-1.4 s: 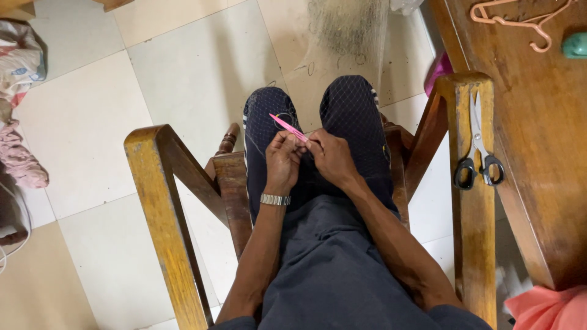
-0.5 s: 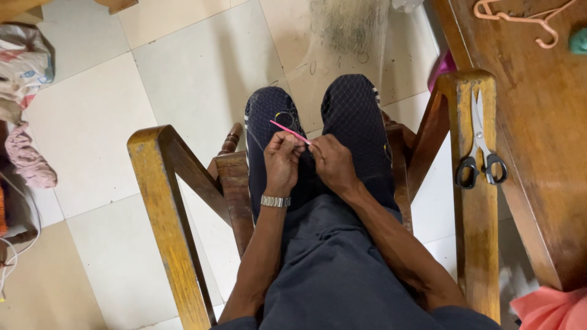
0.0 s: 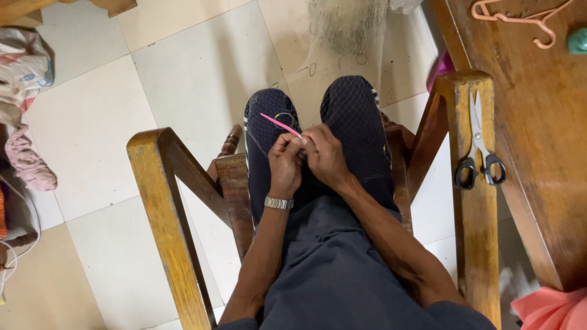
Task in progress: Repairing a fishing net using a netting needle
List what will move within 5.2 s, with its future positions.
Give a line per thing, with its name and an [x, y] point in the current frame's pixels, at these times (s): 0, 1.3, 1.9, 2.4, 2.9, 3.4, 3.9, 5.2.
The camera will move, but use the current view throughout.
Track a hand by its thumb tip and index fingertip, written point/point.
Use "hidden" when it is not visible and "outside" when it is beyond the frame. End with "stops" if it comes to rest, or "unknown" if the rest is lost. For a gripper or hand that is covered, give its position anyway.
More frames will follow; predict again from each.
pink netting needle: [285, 127] [229, 204] [221, 200] [218, 197] [215, 188] [302, 167] [305, 163] [309, 162]
left hand: [299, 139]/[297, 138] [291, 148]/[290, 149] [290, 163]/[281, 155] [286, 161]/[278, 153] [282, 154]/[284, 152] [279, 137]/[279, 145] stops
right hand: [304, 136]/[303, 137] [243, 194]/[234, 198] [229, 203]/[217, 195] [226, 200]/[221, 195] [233, 188]/[218, 182] [306, 175]/[301, 169] [311, 168]/[313, 170] [316, 163]/[319, 158]

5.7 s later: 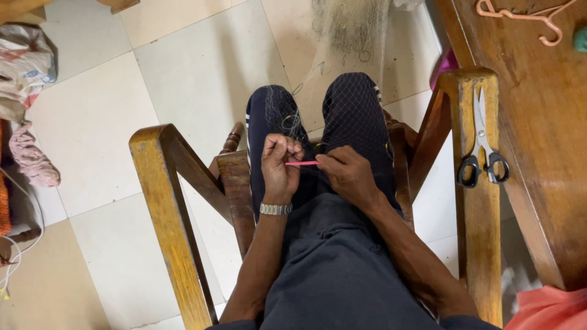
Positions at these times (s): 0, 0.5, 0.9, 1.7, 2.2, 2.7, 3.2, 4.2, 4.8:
pink netting needle: [310, 163] [312, 153] [311, 151] [310, 150] [320, 143] [334, 131] [331, 129] [336, 132] [327, 137]
left hand: [282, 137]/[281, 143] [283, 139]/[282, 144] [284, 137]/[283, 142] [286, 138]/[284, 143] [288, 140]/[288, 145] [297, 142]/[294, 145] [313, 146]/[300, 162] [309, 146]/[295, 168] [304, 141]/[292, 164]
right hand: [317, 163]/[317, 157] [318, 163]/[313, 158] [321, 159]/[312, 157] [315, 156]/[325, 162] [321, 149]/[327, 157] [331, 144]/[329, 141] [331, 146]/[327, 145] [341, 137]/[329, 131] [334, 144]/[331, 140]

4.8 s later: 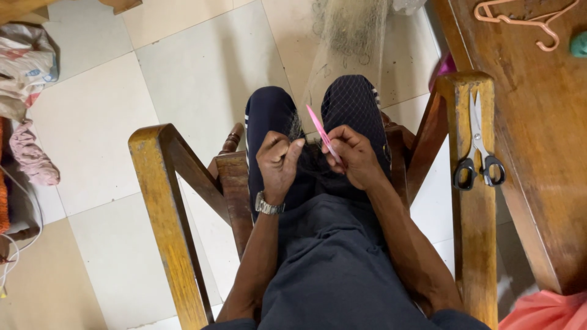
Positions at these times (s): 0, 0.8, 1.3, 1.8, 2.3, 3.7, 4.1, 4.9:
pink netting needle: [324, 135] [311, 136] [308, 138] [305, 136] [305, 129] [142, 254] [143, 242] [310, 124]
translucent fishing net with rings: [341, 92] [339, 92] [338, 92] [338, 92] [337, 93] [331, 95] [328, 95] [330, 90]
left hand: [301, 138]/[288, 161] [299, 134]/[288, 158] [299, 131]/[288, 156] [296, 128]/[289, 152] [294, 132]/[287, 157] [291, 150]/[284, 145] [282, 146]/[281, 145] [273, 135]/[280, 142]
right hand: [330, 142]/[328, 138] [324, 146]/[320, 144] [316, 147]/[311, 144] [311, 147]/[310, 145] [309, 140]/[312, 133] [168, 237]/[141, 245] [175, 236]/[151, 238] [326, 122]/[321, 123]

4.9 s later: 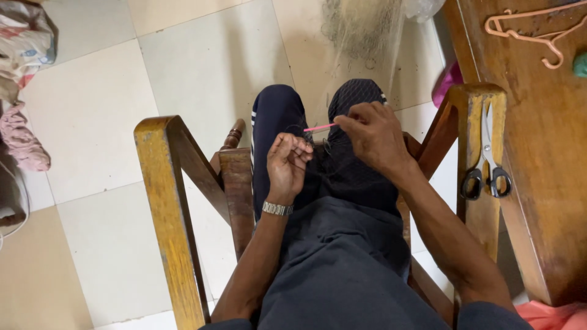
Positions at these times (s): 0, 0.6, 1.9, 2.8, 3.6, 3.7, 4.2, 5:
pink netting needle: [327, 126] [326, 132] [201, 310] hidden hidden hidden [238, 316] [354, 211]
translucent fishing net with rings: [349, 93] [352, 93] [356, 97] [361, 96] [363, 96] [364, 95] [351, 89] [343, 95]
left hand: [287, 136]/[294, 143] [287, 136]/[294, 142] [294, 148]/[302, 150] [284, 134]/[317, 128] [302, 145]/[323, 150] [319, 139]/[316, 145] [272, 151]/[273, 152] [263, 169]/[266, 171]
right hand: [344, 126]/[338, 126] [342, 128]/[337, 130] [217, 295]/[209, 296] outside outside outside [252, 287]/[253, 299] [351, 217]/[347, 206]

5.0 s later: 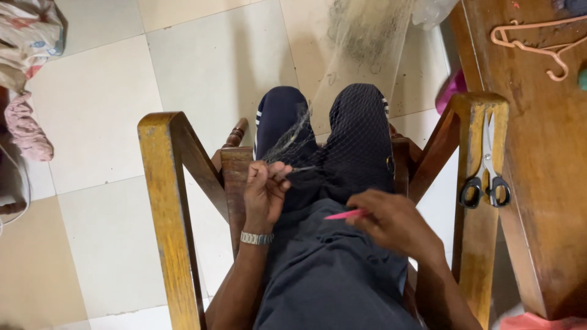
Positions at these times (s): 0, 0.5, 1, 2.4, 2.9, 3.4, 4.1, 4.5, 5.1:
pink netting needle: [350, 215] [304, 200] [288, 215] [287, 205] [291, 210] [296, 204] [193, 222] [201, 218] [283, 135]
translucent fishing net with rings: [345, 99] [344, 100] [350, 101] [345, 101] [344, 100] [340, 99] [307, 100] [310, 97] [304, 95]
left hand: [262, 169]/[265, 171] [268, 165]/[271, 168] [296, 160]/[295, 158] [265, 146]/[265, 148] [282, 160]/[278, 154] [267, 169]/[269, 170] [270, 135]/[260, 134] [274, 127]/[264, 124] [265, 125]/[265, 125]
right hand: [348, 221]/[344, 209] [297, 191]/[299, 192] [292, 209]/[282, 202] [295, 200]/[279, 189] [295, 205]/[284, 196] [299, 202]/[289, 191] [202, 215]/[202, 214] [212, 210]/[205, 209] [293, 142]/[286, 137]

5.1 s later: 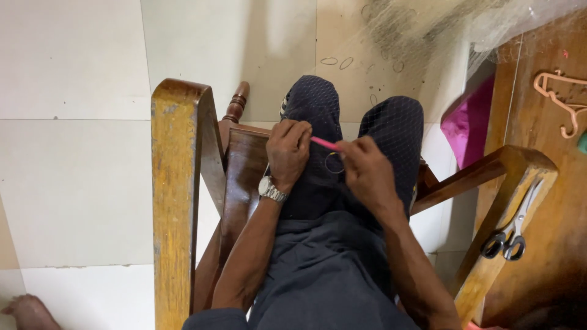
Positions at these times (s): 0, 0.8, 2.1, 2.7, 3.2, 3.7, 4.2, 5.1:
pink netting needle: [331, 146] [328, 133] [256, 125] [200, 209] [188, 214] [188, 213] [189, 214] [190, 192]
left hand: [309, 127]/[310, 127] [303, 129]/[303, 126] [292, 134]/[290, 132] [306, 139]/[307, 133] [310, 135]/[307, 135] [311, 136]/[308, 141] [308, 134]/[310, 128] [308, 147]/[305, 138]
right hand: [340, 157]/[334, 150] [335, 137]/[333, 134] [269, 129]/[272, 133] [213, 205]/[216, 204] [199, 210]/[204, 211] [201, 207]/[200, 207] [202, 209]/[201, 207] [201, 192]/[194, 190]

